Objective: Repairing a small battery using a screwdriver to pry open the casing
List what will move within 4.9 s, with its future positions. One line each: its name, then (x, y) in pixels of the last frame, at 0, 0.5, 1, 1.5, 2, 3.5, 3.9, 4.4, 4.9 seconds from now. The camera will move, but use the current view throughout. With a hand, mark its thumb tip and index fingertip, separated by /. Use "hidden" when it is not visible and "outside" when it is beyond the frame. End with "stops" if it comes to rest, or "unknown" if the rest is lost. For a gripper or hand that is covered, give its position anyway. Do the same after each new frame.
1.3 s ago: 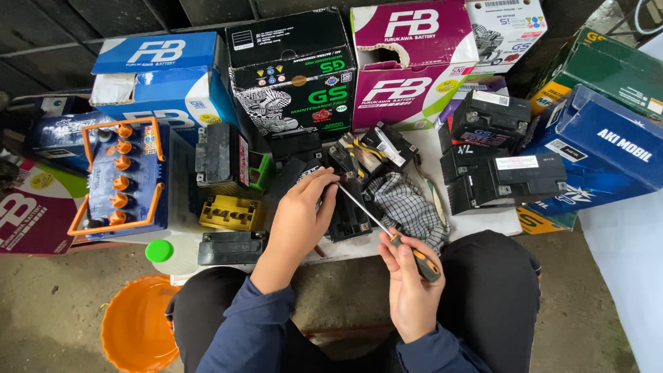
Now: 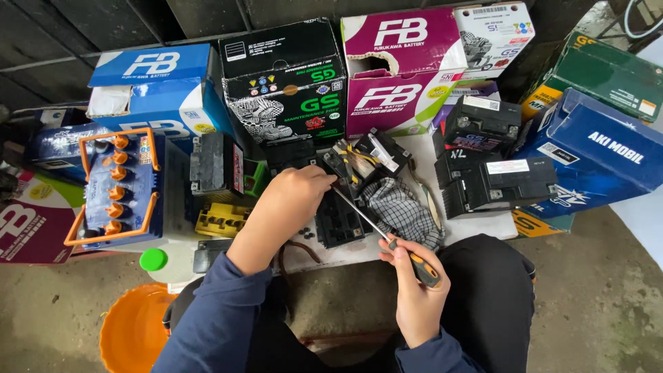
left hand: (325, 187)/(335, 178) (324, 190)/(337, 180) (312, 189)/(326, 190) (314, 194)/(332, 184) (324, 198)/(334, 184) (320, 195)/(326, 181) stops

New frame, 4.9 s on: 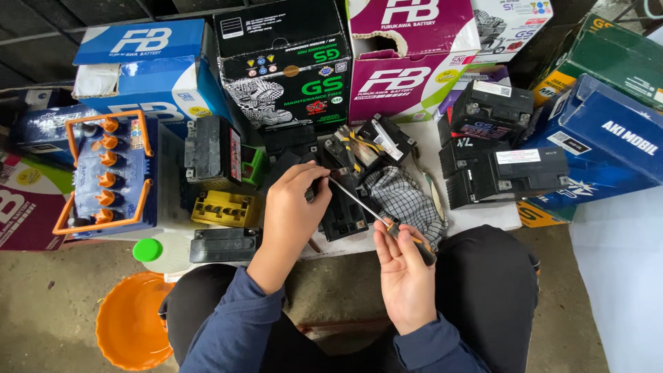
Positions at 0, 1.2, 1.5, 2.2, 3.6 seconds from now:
screwdriver with black and orange handle: (384, 223) (383, 218) (385, 217) (396, 214) (431, 205)
left hand: (323, 181)/(328, 171) (315, 179)/(317, 176) (291, 200)/(292, 181) (292, 234)/(295, 209) (289, 220)/(294, 203)
right hand: (404, 234)/(401, 231) (403, 232)/(401, 227) (405, 234)/(404, 230) (415, 233)/(412, 227) (423, 215)/(444, 214)

